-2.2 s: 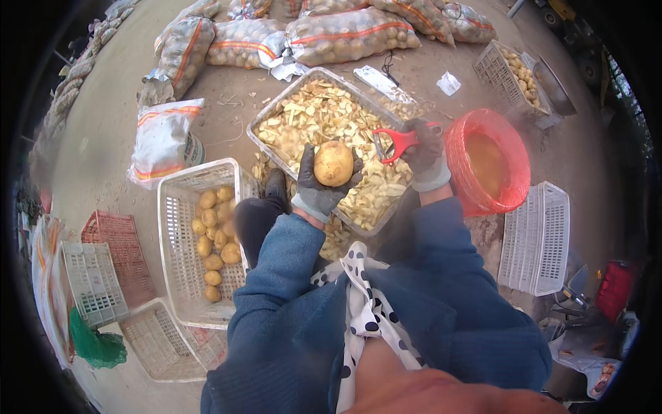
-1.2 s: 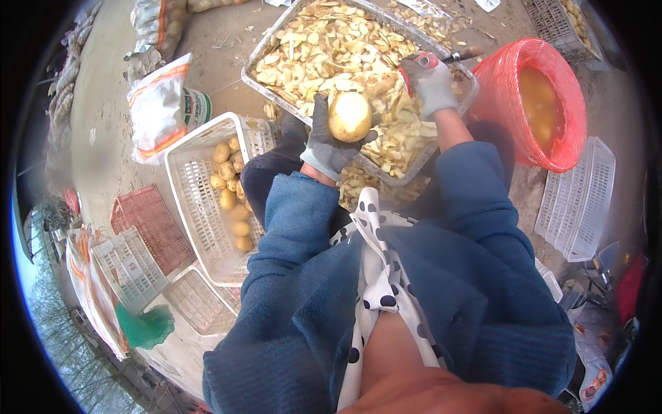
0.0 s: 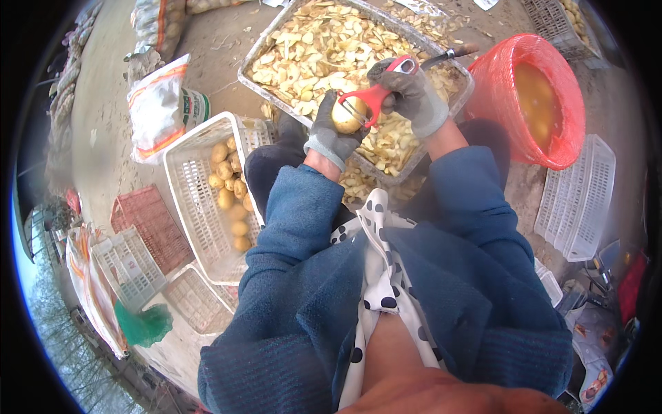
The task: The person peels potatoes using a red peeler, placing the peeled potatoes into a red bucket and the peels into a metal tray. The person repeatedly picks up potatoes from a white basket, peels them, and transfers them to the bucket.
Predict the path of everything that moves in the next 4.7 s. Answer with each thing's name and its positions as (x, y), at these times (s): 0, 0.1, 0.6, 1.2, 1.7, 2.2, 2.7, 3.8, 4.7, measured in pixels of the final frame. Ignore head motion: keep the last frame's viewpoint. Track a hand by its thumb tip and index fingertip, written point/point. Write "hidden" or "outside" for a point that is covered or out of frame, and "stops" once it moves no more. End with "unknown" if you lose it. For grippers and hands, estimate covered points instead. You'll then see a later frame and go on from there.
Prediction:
red peeler: (372, 97) (396, 78) (396, 68) (387, 87) (401, 75) (412, 72) (386, 94) (416, 69) (402, 77)
round yellow potato: (348, 115) (345, 114) (342, 109) (356, 115) (364, 103) (365, 108) (358, 105) (364, 114) (356, 107)
left hand: (338, 97)/(353, 94) (340, 94)/(351, 91) (336, 95)/(346, 86) (345, 91)/(366, 89) (330, 88)/(374, 90) (344, 84)/(375, 86) (335, 83)/(364, 81) (348, 102)/(368, 90) (337, 89)/(358, 85)
right hand: (388, 76)/(382, 70) (402, 63)/(398, 60) (407, 54)/(402, 55) (396, 70)/(392, 63) (418, 62)/(414, 58) (430, 61)/(426, 62) (405, 76)/(402, 72) (425, 56)/(428, 59) (410, 65)/(409, 66)

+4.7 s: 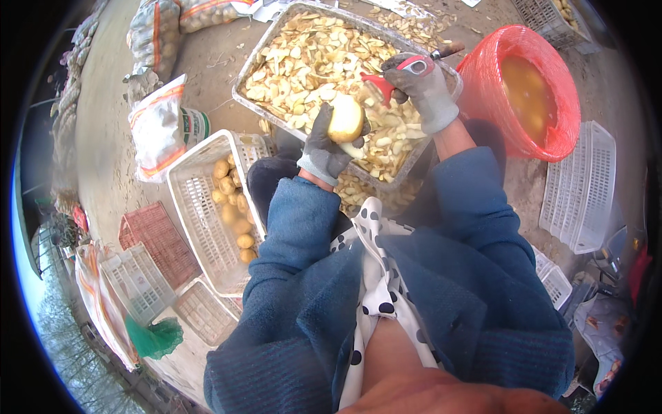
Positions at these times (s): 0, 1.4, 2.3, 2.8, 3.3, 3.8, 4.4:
red peeler: (385, 84) (378, 89) (377, 72) (387, 74) (400, 84) (389, 76) (407, 70)
round yellow potato: (344, 118) (351, 114) (369, 120) (365, 114) (363, 124) (356, 125) (351, 124)
left hand: (323, 102)/(345, 96) (344, 105)/(361, 100) (357, 111)/(372, 101) (380, 128)/(368, 93) (351, 118)/(361, 103) (336, 113)/(358, 102) (361, 155)/(343, 89)
right hand: (392, 71)/(392, 73) (397, 72)/(387, 68) (403, 68)/(391, 58) (406, 69)/(403, 68) (406, 67)/(406, 72) (396, 62)/(394, 63) (419, 59)/(415, 60)

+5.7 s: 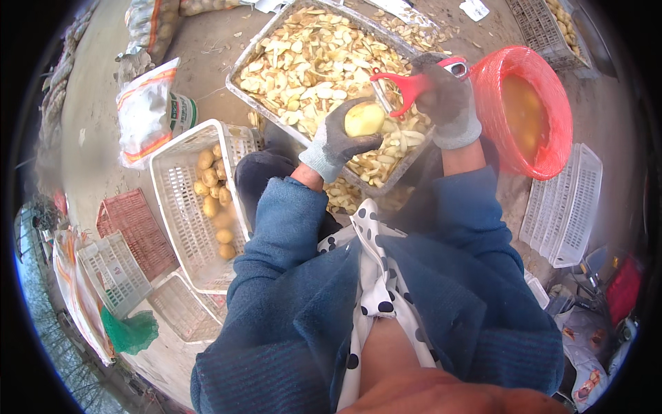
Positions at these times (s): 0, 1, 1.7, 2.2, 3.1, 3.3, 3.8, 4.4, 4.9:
red peeler: (409, 86) (397, 112) (410, 78) (393, 108) (390, 88) (391, 91) (398, 86) (408, 92) (369, 95)
round yellow potato: (364, 120) (368, 121) (353, 122) (348, 118) (348, 119) (345, 120) (344, 123) (354, 120) (500, 100)
left hand: (378, 140)/(368, 104) (381, 142)/(366, 104) (346, 125)/(352, 91) (345, 105)/(355, 95) (359, 135)/(339, 94) (360, 132)/(331, 87) (357, 138)/(346, 102) (367, 135)/(354, 98) (503, 118)/(496, 84)
right hand: (425, 75)/(414, 69) (416, 91)/(408, 91) (435, 68)/(424, 62) (406, 100)/(400, 87) (404, 73)/(401, 75) (407, 70)/(403, 69) (412, 67)/(408, 70) (425, 74)/(417, 74) (381, 76)/(384, 74)

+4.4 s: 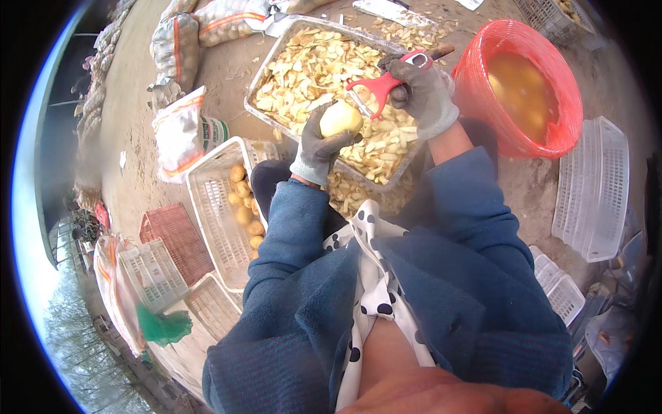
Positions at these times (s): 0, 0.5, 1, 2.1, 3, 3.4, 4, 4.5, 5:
red peeler: (380, 87) (362, 98) (372, 97) (371, 94) (370, 64) (390, 59) (363, 96) (342, 117) (352, 93)
round yellow potato: (341, 121) (481, 76) hidden hidden hidden hidden hidden hidden hidden
large oval yellow potato: (257, 255) (257, 255) (257, 255) (279, 252) (229, 194) (327, 117) (341, 135) (336, 128) (335, 127)
left hand: (352, 132)/(341, 102) (487, 93)/(477, 62) (220, 219)/(211, 215) (281, 244)/(279, 251) (223, 201)/(225, 183) (294, 114)/(316, 98) (319, 113)/(342, 109) (326, 112)/(339, 107) (316, 112)/(333, 105)
right hand: (390, 67)/(386, 69) (368, 79)/(373, 76) (370, 83)/(371, 81) (368, 82)/(371, 81) (384, 46)/(372, 50) (397, 45)/(382, 38) (359, 86)/(361, 89) (351, 90)/(346, 89) (364, 74)/(361, 73)

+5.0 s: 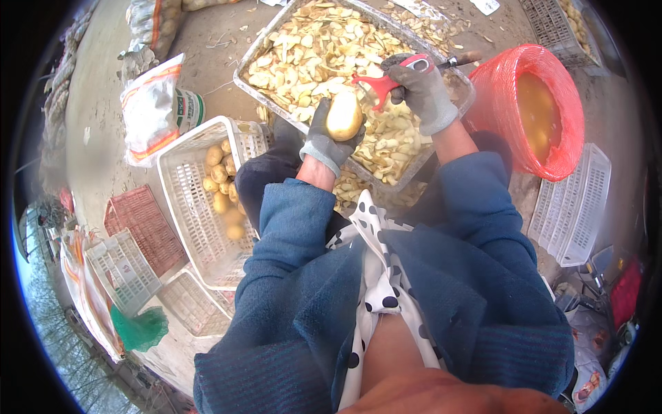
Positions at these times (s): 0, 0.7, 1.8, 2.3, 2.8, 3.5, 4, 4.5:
red peeler: (381, 86) (366, 113) (397, 87) (364, 111) (379, 95) (405, 79) (406, 77) (389, 94)
large oval yellow potato: (343, 116) (347, 117) (360, 131) (349, 119) (357, 123) (350, 123) stops
left hand: (326, 97)/(346, 92) (332, 94)/(355, 93) (340, 104)/(375, 106) (334, 96)/(363, 92) (342, 97)/(365, 95) (337, 101)/(359, 96) (354, 108)/(361, 94) (335, 97)/(359, 96)
right hand: (400, 69)/(393, 65) (388, 87)/(384, 83) (404, 70)/(394, 71) (381, 87)/(377, 83) (394, 69)/(389, 67) (404, 66)/(406, 65) (418, 57)/(411, 55) (402, 80)/(396, 74)

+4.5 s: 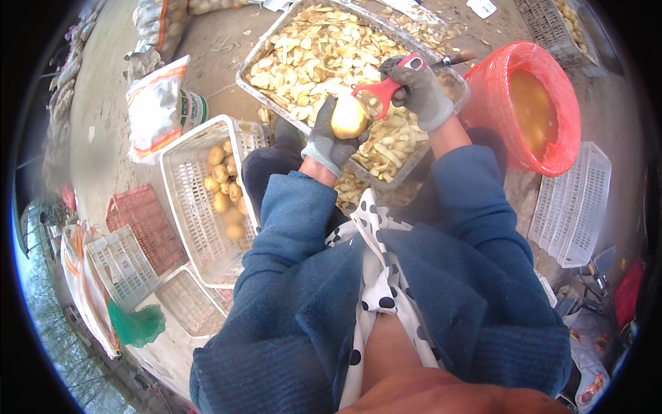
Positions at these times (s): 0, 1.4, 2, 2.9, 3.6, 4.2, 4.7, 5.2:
red peeler: (383, 91) (378, 93) (372, 108) (417, 63) (418, 95) (418, 89) (411, 85) (381, 95)
large oval yellow potato: (349, 117) (353, 119) (352, 117) (348, 110) (373, 127) (359, 124) (368, 126) (356, 103)
left hand: (331, 96)/(354, 95) (343, 96)/(363, 94) (341, 94)/(366, 89) (346, 95)/(359, 90) (380, 151)/(384, 111) (378, 149)/(349, 89) (372, 139)/(362, 101) (378, 122)/(344, 78)
right hand: (394, 77)/(389, 72) (396, 71)/(391, 65) (399, 79)/(388, 76) (427, 59)/(426, 57) (426, 85)/(423, 78) (412, 72)/(414, 75) (416, 67)/(414, 70) (393, 84)/(384, 81)

